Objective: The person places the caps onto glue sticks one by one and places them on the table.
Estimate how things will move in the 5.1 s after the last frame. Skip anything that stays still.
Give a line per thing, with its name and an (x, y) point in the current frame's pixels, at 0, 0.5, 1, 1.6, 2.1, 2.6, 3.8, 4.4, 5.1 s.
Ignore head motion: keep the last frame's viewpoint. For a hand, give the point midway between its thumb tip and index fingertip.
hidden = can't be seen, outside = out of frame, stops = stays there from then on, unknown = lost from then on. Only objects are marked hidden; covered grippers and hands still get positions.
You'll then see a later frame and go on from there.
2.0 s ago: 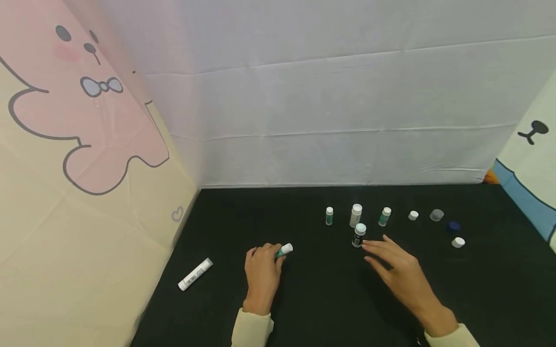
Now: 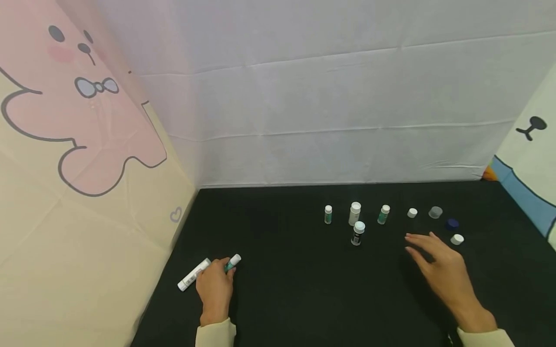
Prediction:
green and white glue stick: (228, 267) (220, 270) (214, 274) (208, 276) (207, 277) (209, 278) (215, 272) (207, 281) (207, 281)
left hand: (231, 265) (222, 270) (217, 276) (210, 277) (208, 278) (208, 280) (218, 268) (248, 246) (279, 231)
right hand: (406, 243) (417, 239) (429, 241) (443, 241) (452, 240) stops

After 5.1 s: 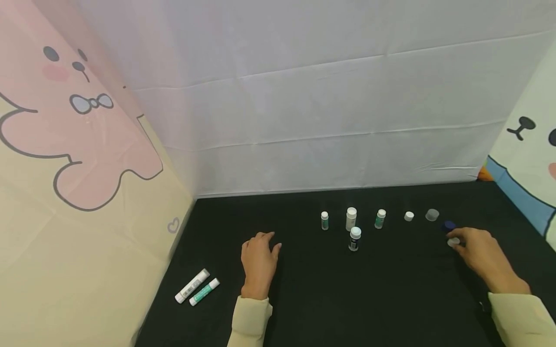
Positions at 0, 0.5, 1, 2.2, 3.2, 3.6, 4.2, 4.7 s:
small white cap: (453, 242) (452, 242) (445, 242) (417, 248) (408, 251) (405, 252) stops
left hand: (276, 238) (285, 234) (289, 231) (304, 225) (318, 220) (322, 219) stops
right hand: (451, 241) (451, 241) (444, 242) (415, 247) (407, 251) (404, 253) stops

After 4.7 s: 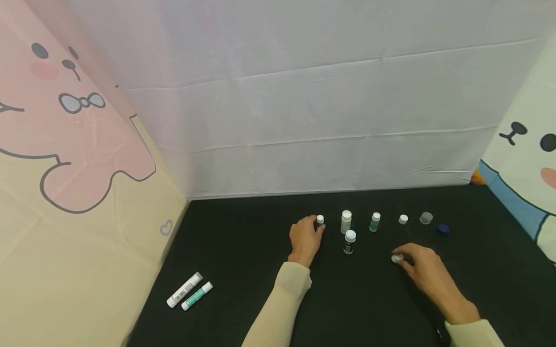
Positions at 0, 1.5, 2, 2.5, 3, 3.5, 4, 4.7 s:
small white cap: (397, 257) (389, 257) (384, 257) (378, 256) (366, 255) (355, 256) (347, 256) (337, 257)
teal and white glue stick: (320, 223) (315, 236) (314, 243) (315, 247) (315, 250) (318, 253) stops
left hand: (320, 222) (317, 236) (316, 242) (317, 246) (318, 250) (320, 253) stops
right hand: (396, 259) (387, 258) (383, 257) (377, 256) (365, 255) (354, 256) (347, 257) (338, 257)

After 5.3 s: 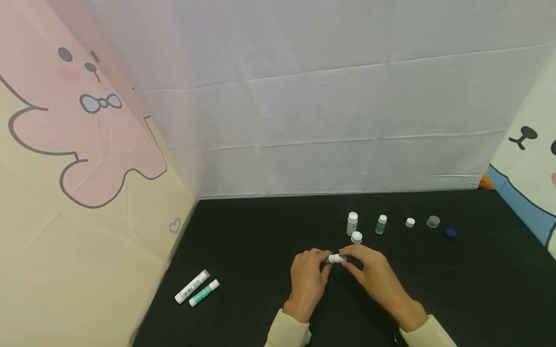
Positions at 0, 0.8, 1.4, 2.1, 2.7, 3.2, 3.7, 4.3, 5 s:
small white cap: (341, 258) (339, 263) (337, 264) (336, 264) (336, 262) (337, 259) (330, 258) (314, 258) (296, 261)
teal and white glue stick: (329, 259) (330, 263) (331, 264) (331, 264) (331, 264) (330, 259) (321, 260) (305, 261) (287, 265)
left hand: (331, 259) (333, 263) (334, 263) (331, 267) (332, 265) (333, 258) (325, 259) (309, 262) (291, 265)
right hand: (341, 259) (338, 264) (337, 265) (335, 265) (335, 264) (336, 260) (339, 258) (347, 258) (356, 257)

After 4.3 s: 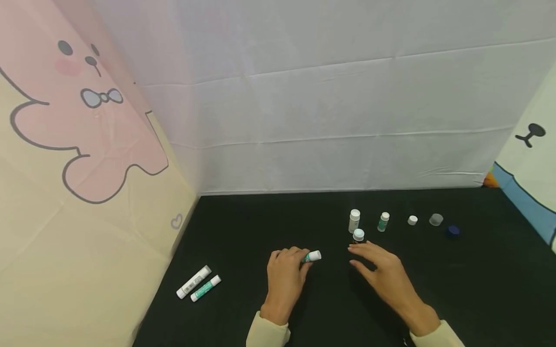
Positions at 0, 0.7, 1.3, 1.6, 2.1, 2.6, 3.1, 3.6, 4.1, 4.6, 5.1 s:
small white cap: (315, 255) (297, 258) (280, 262) (270, 264) (254, 270) (242, 274) (234, 279) (229, 281) stops
teal and white glue stick: (307, 258) (288, 262) (272, 265) (262, 268) (247, 275) (234, 280) (227, 285) (223, 287) (220, 289) stops
left hand: (310, 259) (292, 262) (275, 267) (265, 269) (250, 276) (238, 280) (229, 286) (225, 290) (219, 292) (219, 291) (229, 276)
right hand: (348, 256) (358, 255) (371, 253) (379, 251) (391, 250) (404, 246) (417, 244) (429, 244) (432, 245) (439, 243) (447, 241)

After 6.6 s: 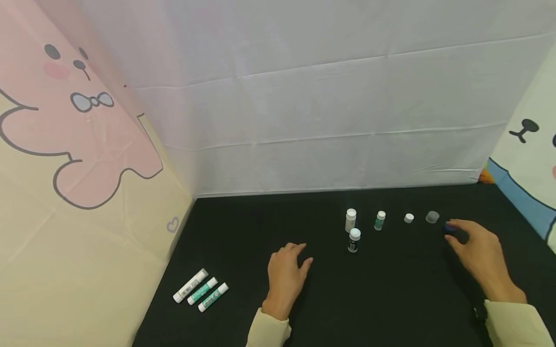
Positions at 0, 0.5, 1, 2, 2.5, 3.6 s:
left hand: (308, 251) (332, 247) (344, 243) (353, 241) stops

